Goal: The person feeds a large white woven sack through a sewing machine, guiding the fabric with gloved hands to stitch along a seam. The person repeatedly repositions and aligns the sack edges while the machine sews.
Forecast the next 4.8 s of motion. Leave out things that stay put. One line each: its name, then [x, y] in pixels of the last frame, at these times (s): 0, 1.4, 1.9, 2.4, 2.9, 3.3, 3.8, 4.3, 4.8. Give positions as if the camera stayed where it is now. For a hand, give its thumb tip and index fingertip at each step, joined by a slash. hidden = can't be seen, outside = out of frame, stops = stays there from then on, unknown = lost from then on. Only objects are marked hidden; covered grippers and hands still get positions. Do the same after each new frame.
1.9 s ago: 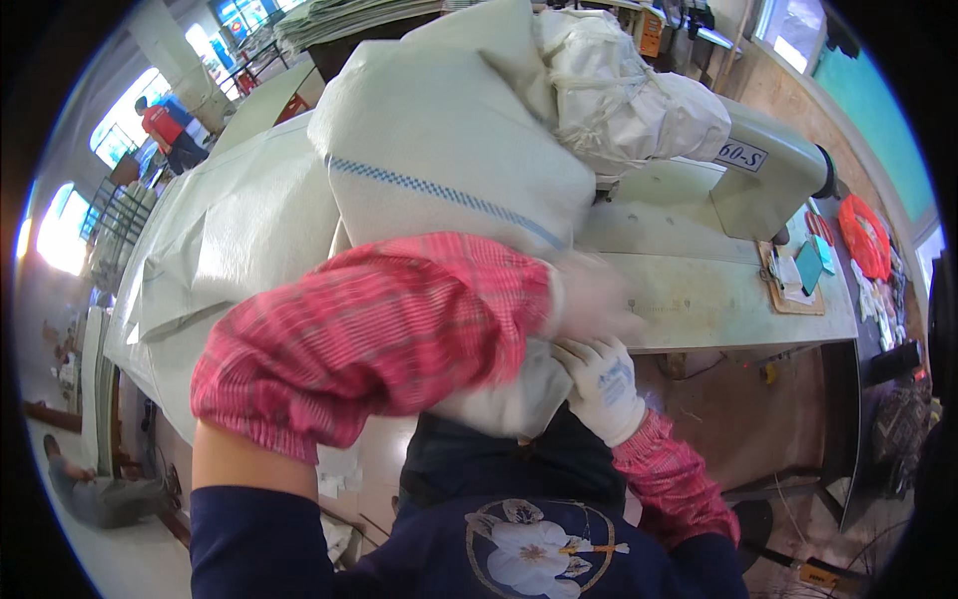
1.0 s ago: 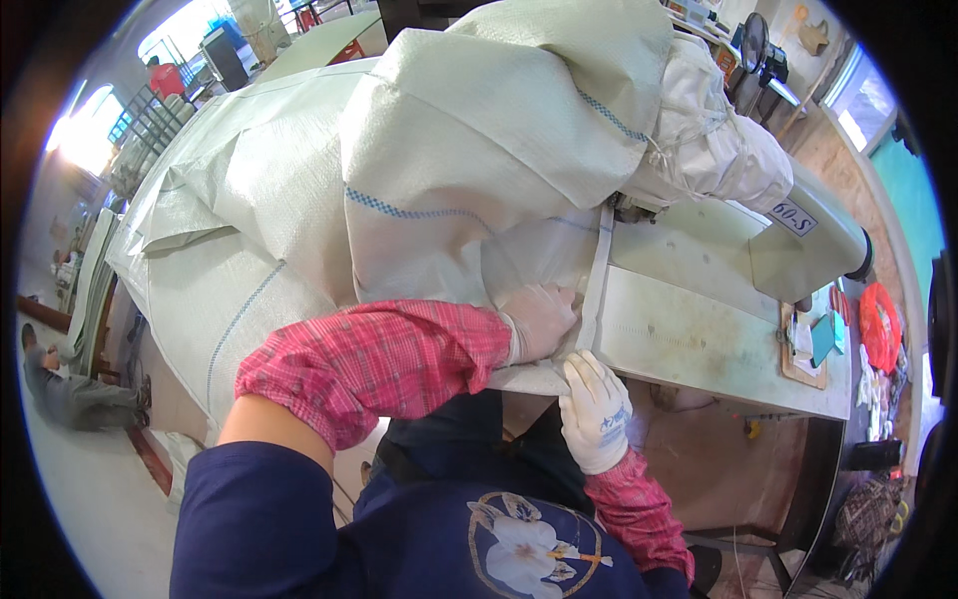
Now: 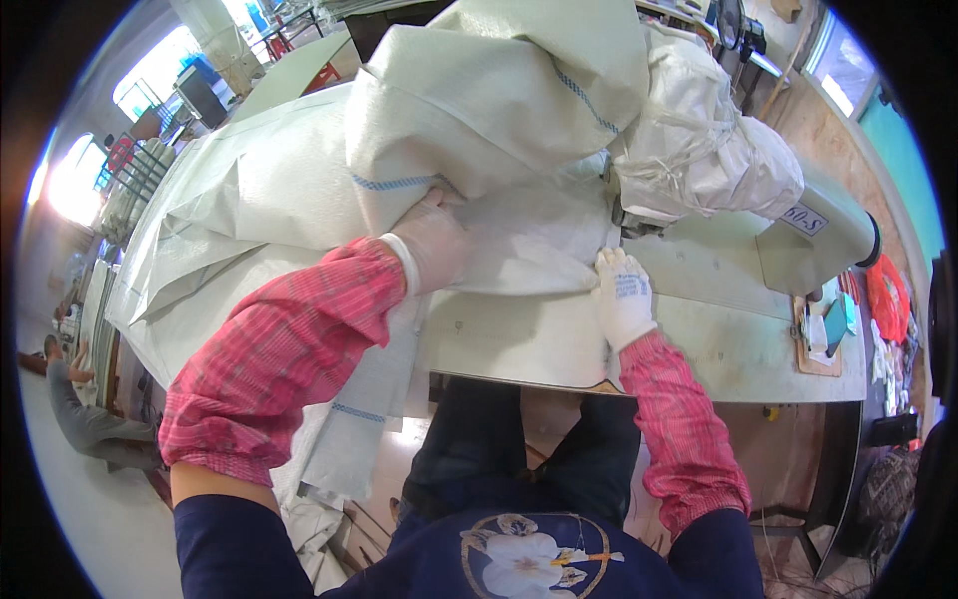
white woven sack with blue stripes: [210, 307] [304, 219] [344, 236] [362, 209] [373, 203] [358, 194] [369, 188] [393, 191] [406, 203]
left hand: [452, 265]/[458, 237] [372, 238]/[388, 246] [461, 268]/[481, 271] [440, 235]/[456, 219] [562, 182]/[565, 161] [559, 175]/[561, 153] [564, 183]/[554, 175] [569, 192]/[567, 191] [591, 198]/[589, 189]
right hand: [596, 286]/[599, 259] [632, 324]/[634, 303] [531, 295]/[548, 274] [520, 342]/[529, 298] [482, 369]/[478, 337] [556, 220]/[556, 234] [529, 316]/[542, 299] [554, 388]/[572, 338] [590, 381]/[608, 334]

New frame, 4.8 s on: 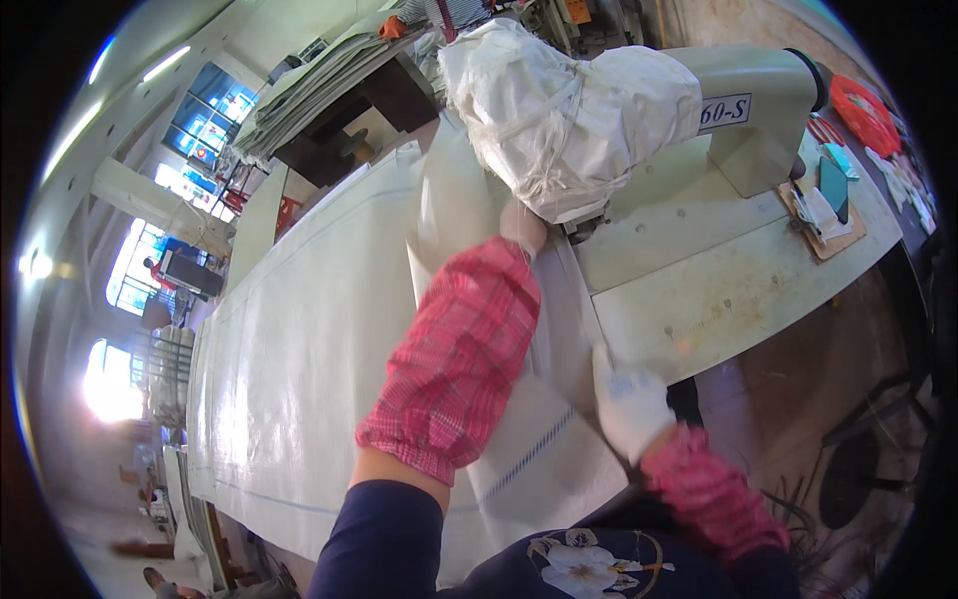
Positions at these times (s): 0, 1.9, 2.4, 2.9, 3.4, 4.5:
white woven sack with blue stripes: [367, 329] [401, 398] [412, 398] [412, 318] [388, 420] [419, 388]
left hand: [540, 216]/[535, 209] [553, 449]/[575, 400] [586, 461]/[593, 423] [463, 352]/[454, 340] outside [564, 420]/[566, 404]
right hand: [610, 393]/[607, 342] [616, 575]/[613, 565] [618, 454]/[629, 412] [617, 402]/[625, 358] [559, 319]/[541, 290] [629, 473]/[643, 417]

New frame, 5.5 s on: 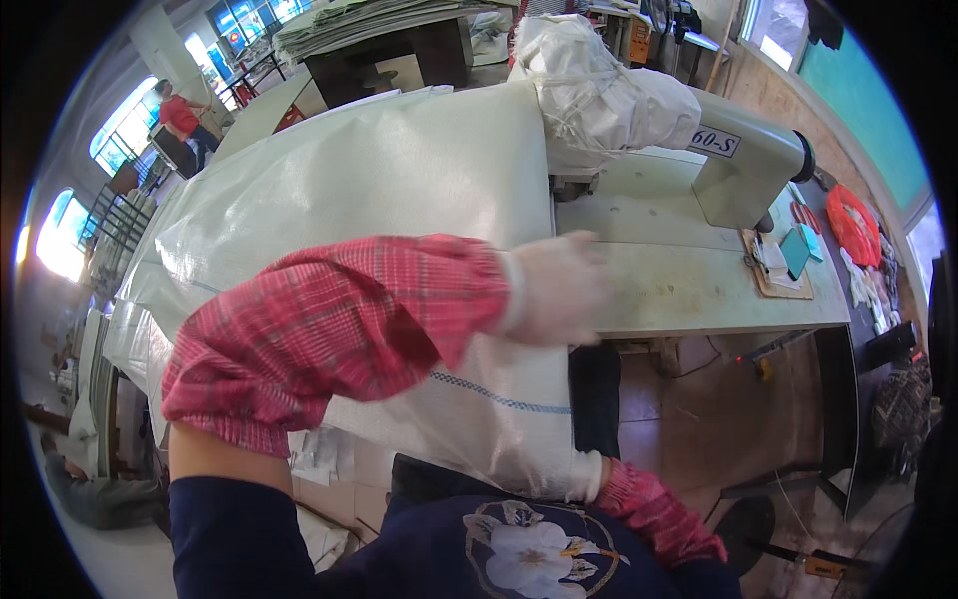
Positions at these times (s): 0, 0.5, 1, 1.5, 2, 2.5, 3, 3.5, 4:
white woven sack with blue stripes: [382, 210] [362, 271] [375, 261] [358, 173] [379, 203] [362, 253] [373, 253] [372, 179] [380, 234]
left hand: [583, 350]/[617, 294] [529, 366]/[546, 329] [516, 367]/[533, 356] [411, 231]/[418, 222] [565, 331]/[607, 295] [521, 351]/[543, 317] [522, 381]/[546, 375] [425, 239]/[425, 235] [477, 508]/[468, 494]
right hand: [494, 459]/[487, 447] [570, 383]/[582, 363] [554, 412]/[565, 370] [538, 236]/[543, 232] [519, 467]/[510, 456] [562, 409]/[576, 392] [559, 410]/[573, 364] [555, 268]/[561, 253] [536, 319]/[522, 293]

